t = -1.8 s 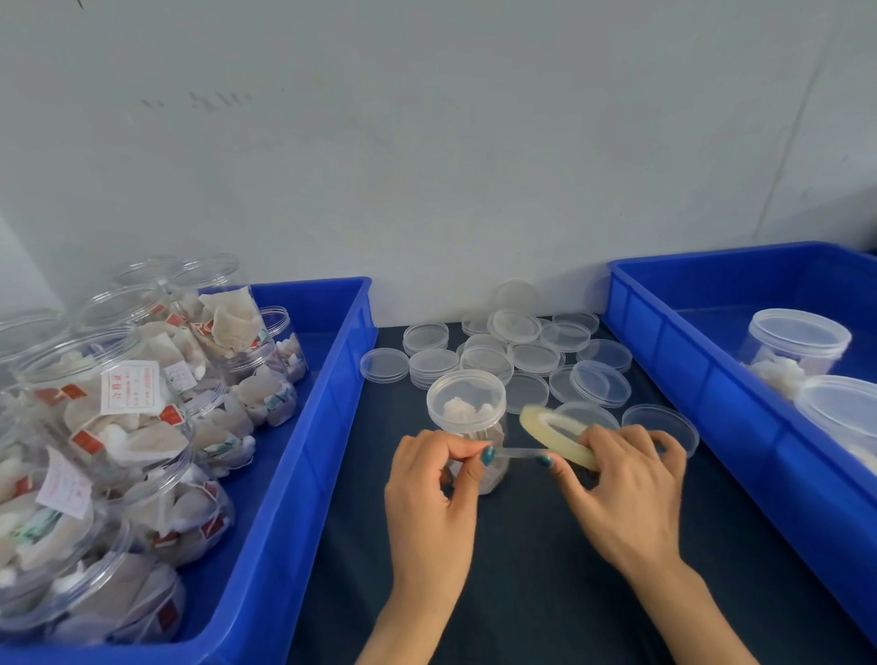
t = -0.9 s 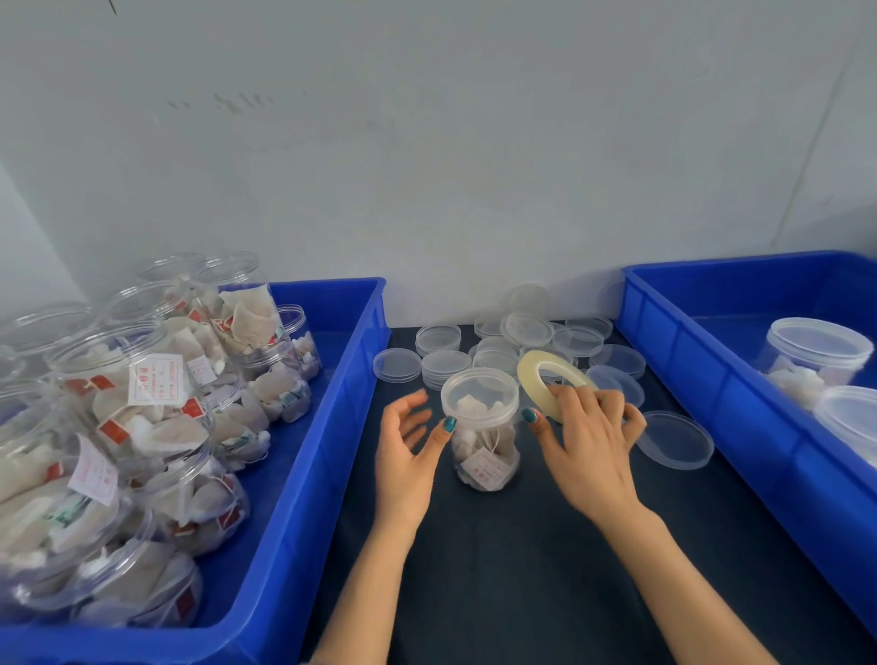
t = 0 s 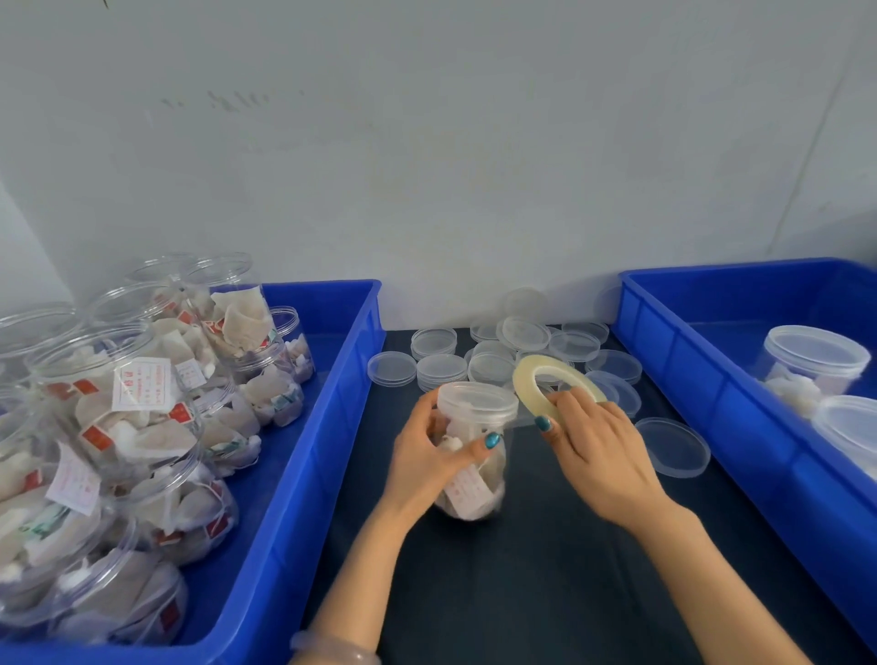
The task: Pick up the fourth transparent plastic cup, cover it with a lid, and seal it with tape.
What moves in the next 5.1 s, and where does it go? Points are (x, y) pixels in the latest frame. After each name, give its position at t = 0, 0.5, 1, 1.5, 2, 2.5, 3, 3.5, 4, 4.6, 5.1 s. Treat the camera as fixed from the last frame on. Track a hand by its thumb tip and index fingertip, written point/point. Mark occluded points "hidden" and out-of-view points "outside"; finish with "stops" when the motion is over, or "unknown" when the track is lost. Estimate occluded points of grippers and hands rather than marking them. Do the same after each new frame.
roll of clear yellowish tape: (555, 388) (544, 414) (564, 433) (537, 439) (552, 420) (549, 420) (542, 404) (559, 410) (548, 423) (563, 398) (556, 376)
lidded clear cup of tea bags: (473, 451) (471, 465) (487, 468) (474, 459) (482, 476) (479, 453) (473, 465) (474, 473) (478, 459) stops
left hand: (496, 446)/(466, 397) (478, 432)/(470, 407) (478, 425)/(489, 411) (507, 463)/(460, 398) (503, 465)/(472, 414) (517, 453)/(462, 380) (497, 459)/(464, 410) (479, 449)/(483, 407) (498, 447)/(465, 375) (525, 438)/(501, 382) (516, 442)/(502, 386)
right hand: (541, 417)/(547, 415) (528, 413)/(533, 408) (527, 438)/(508, 409) (537, 415)/(514, 391) (532, 418)/(511, 385) (515, 421)/(503, 381) (547, 405)/(524, 375) (531, 406)/(504, 374) (512, 427)/(497, 394) (539, 421)/(511, 394) (532, 410)/(527, 413)

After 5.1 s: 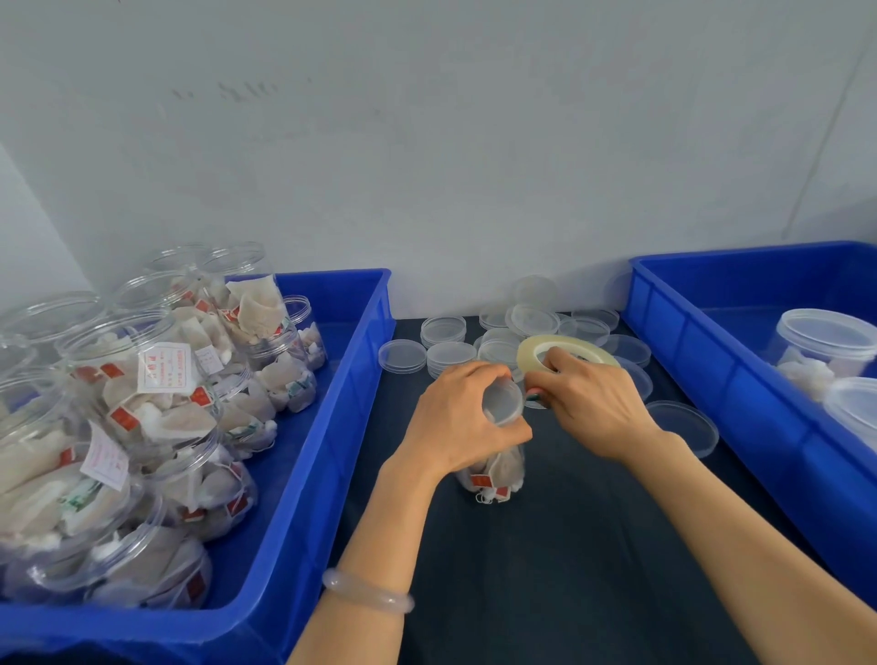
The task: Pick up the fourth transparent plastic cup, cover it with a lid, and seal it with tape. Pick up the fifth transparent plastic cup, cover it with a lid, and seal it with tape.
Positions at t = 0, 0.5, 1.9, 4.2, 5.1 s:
roll of clear yellowish tape: (565, 361) (543, 398) (570, 445) stops
lidded clear cup of tea bags: (493, 441) (488, 455) (772, 259) (743, 327) (743, 327)
clear cup of tea bags: (56, 483) (56, 483) (56, 483) (137, 391) (485, 427)
left hand: (525, 424)/(511, 370) (528, 423)/(506, 393) (511, 491)/(526, 480) (226, 398)/(194, 382) (477, 391)/(470, 348)
right hand: (541, 394)/(536, 397) (537, 405)/(525, 372) (723, 274)/(824, 236) (166, 463)/(200, 337) (462, 470)/(501, 381)

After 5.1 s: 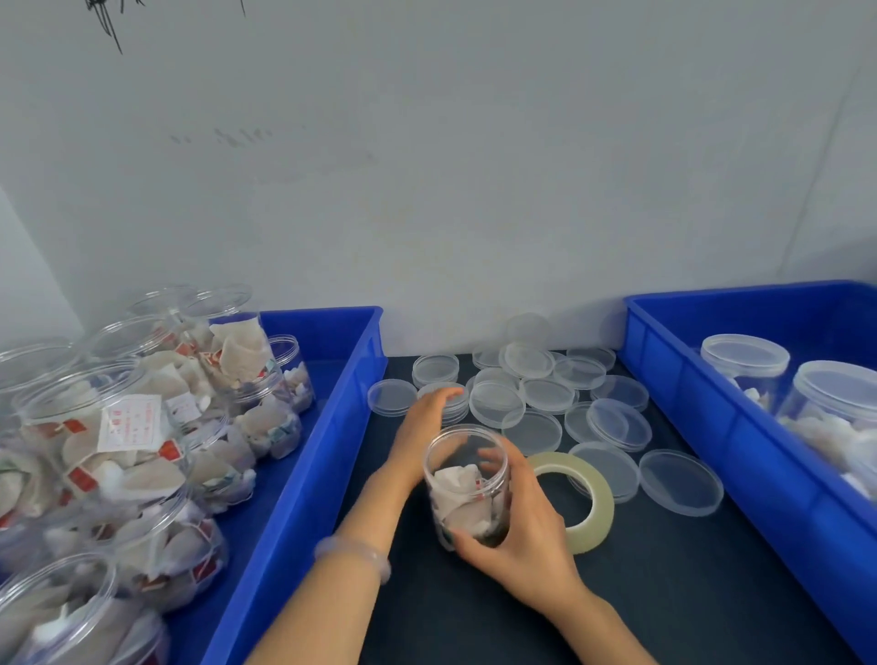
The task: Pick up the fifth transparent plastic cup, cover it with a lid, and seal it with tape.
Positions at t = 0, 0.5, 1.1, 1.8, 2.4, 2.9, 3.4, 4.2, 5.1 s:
round translucent plastic lid: (496, 403) (512, 416) (462, 430) (491, 448) (647, 563) (576, 485) (487, 386) (469, 436) (475, 447)
round translucent plastic lid: (532, 432) (532, 432) (465, 444) (454, 445) (444, 445) stops
left hand: (467, 439)/(460, 392) (477, 429)/(484, 392) (471, 459)/(462, 460) (474, 421)/(490, 415) (551, 536)/(535, 479) unknown
right hand: (446, 534)/(488, 434) (448, 538)/(484, 437) (448, 537)/(480, 440) (448, 537)/(477, 450) (464, 521)/(463, 487) (451, 531)/(473, 470) (451, 542)/(471, 475) (447, 538)/(472, 457) (449, 535)/(470, 488)

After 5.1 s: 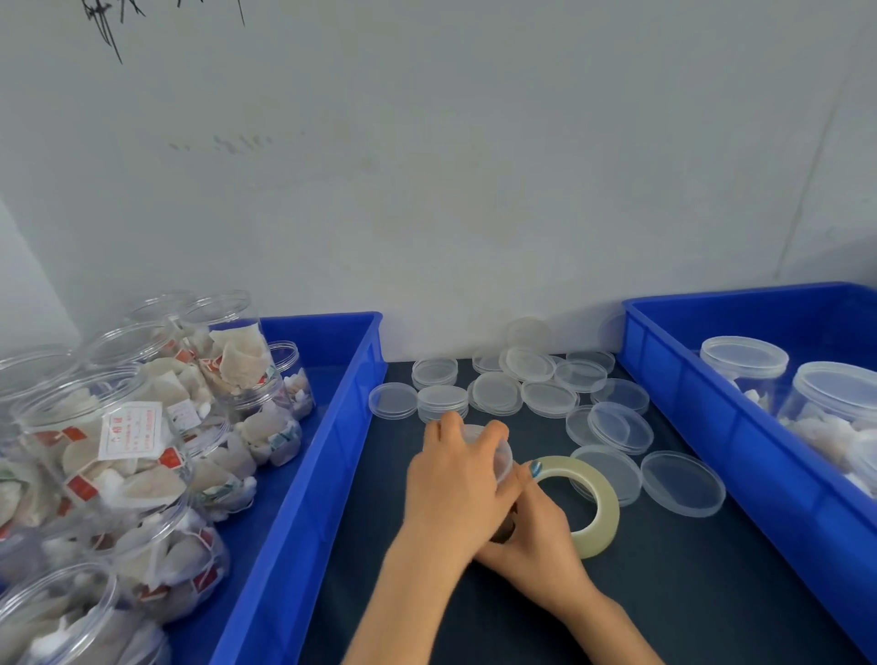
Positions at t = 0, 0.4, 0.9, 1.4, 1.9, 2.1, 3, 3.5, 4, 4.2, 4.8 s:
roll of clear yellowish tape: (570, 506) (570, 506) (570, 506) (558, 497) (548, 459) (549, 447) (615, 442) (592, 440) (553, 424) (553, 421) (548, 432)
clear cup of tea bags: (486, 494) (480, 510) (493, 530) (470, 498) (454, 489) (454, 489) (454, 489) (454, 489) (454, 489) (462, 488) (463, 481)
round translucent plastic lid: (480, 450) (472, 450) (473, 455) (468, 453) (453, 454) (453, 454) (453, 454) (453, 454) (453, 454) (462, 448) (462, 443)
left hand: (525, 463)/(499, 431) (512, 461)/(514, 438) (509, 468)/(520, 456) (517, 491)/(504, 427) (555, 472)/(551, 443) (551, 469)/(551, 466) (392, 489)/(394, 476) (371, 491)/(381, 491) (412, 453)/(421, 454) (428, 448)/(428, 441) (502, 483)/(449, 422)
right hand: (454, 539)/(474, 492) (455, 536)/(467, 471) (471, 547)/(472, 489) (545, 536)/(549, 517) (568, 501)/(550, 487) (560, 494)/(549, 480) (568, 473)/(603, 497) (536, 470)/(584, 483) (514, 452)/(543, 452) (515, 448)/(544, 447) (535, 443)/(545, 457)

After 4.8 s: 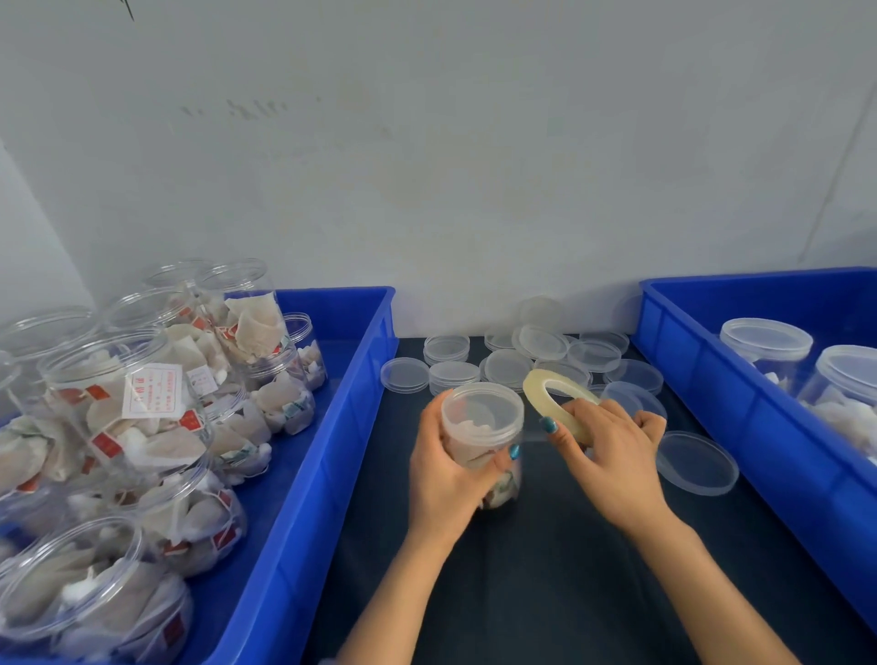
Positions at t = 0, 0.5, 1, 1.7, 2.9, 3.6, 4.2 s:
roll of clear yellowish tape: (565, 406) (567, 417) (577, 421) (565, 431) (576, 408) (560, 386) (567, 423)
clear cup of tea bags: (485, 447) (479, 479) (505, 490) (510, 480) (515, 493) (506, 487) (512, 497)
round translucent plastic lid: (482, 411) (479, 412) (500, 415) (509, 436) (519, 442) (509, 425) (518, 444)
left hand: (517, 455)/(464, 395) (484, 443)/(477, 424) (482, 433)/(522, 434) (560, 482)/(508, 385) (568, 455)/(543, 412) (545, 434)/(528, 403) (549, 448)/(536, 426)
right hand: (552, 416)/(559, 432) (556, 417)/(580, 439) (543, 412)/(553, 434) (533, 453)/(569, 448) (570, 434)/(561, 440) (551, 415)/(554, 425) (549, 448)/(550, 463)

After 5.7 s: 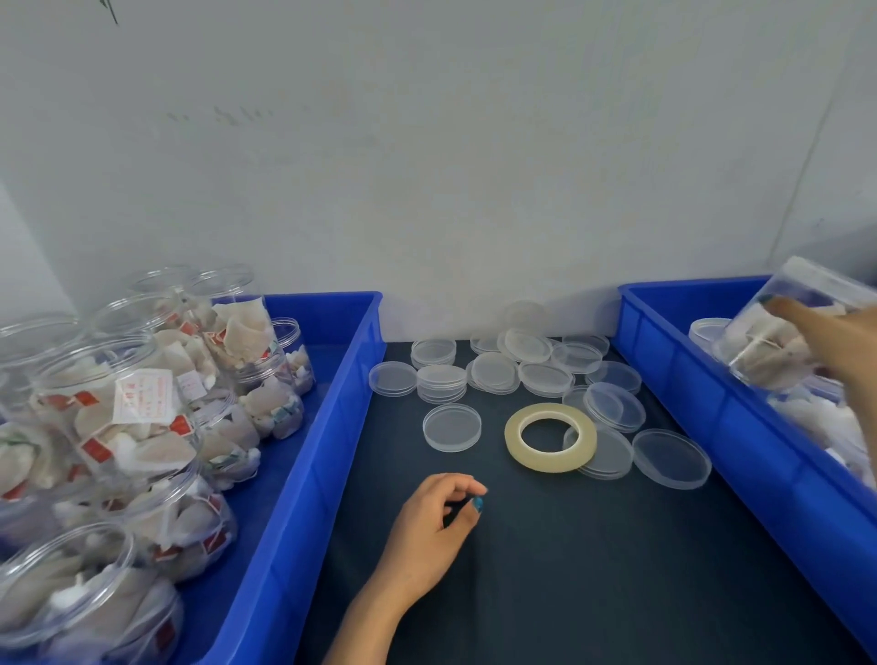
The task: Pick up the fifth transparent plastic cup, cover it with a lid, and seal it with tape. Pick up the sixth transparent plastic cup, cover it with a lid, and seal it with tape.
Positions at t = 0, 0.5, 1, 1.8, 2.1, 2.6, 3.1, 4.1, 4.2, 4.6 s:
clear cup of tea bags: (792, 329) (808, 375) (817, 403) stops
clear cup of tea bags: (119, 414) (119, 414) (119, 414) (99, 397) (125, 388) (457, 419) (485, 445) (493, 444) (494, 446) (502, 447)
round translucent plastic lid: (829, 281) (819, 337) (828, 387) stops
round translucent plastic lid: (452, 426) (452, 426) (452, 426) (452, 426) (452, 426) (452, 425) (453, 424) (497, 405) (498, 407) (503, 411)
left hand: (473, 505)/(488, 493) (472, 507)/(486, 495) (479, 542)/(481, 502) (119, 400)/(87, 357) (149, 389)/(140, 364) (474, 427)/(462, 414) (453, 432)/(440, 401) (536, 447)/(531, 376) (539, 434)/(528, 380) (543, 422)/(512, 384)
right hand: (757, 298)/(824, 314) (811, 418)/(845, 385) (640, 379)/(630, 319) (132, 414)/(125, 333) (173, 401)/(152, 337) (436, 449)/(463, 371) (452, 492)/(504, 396) (460, 479)/(495, 414) (462, 480)/(495, 421) (465, 481)/(487, 439)

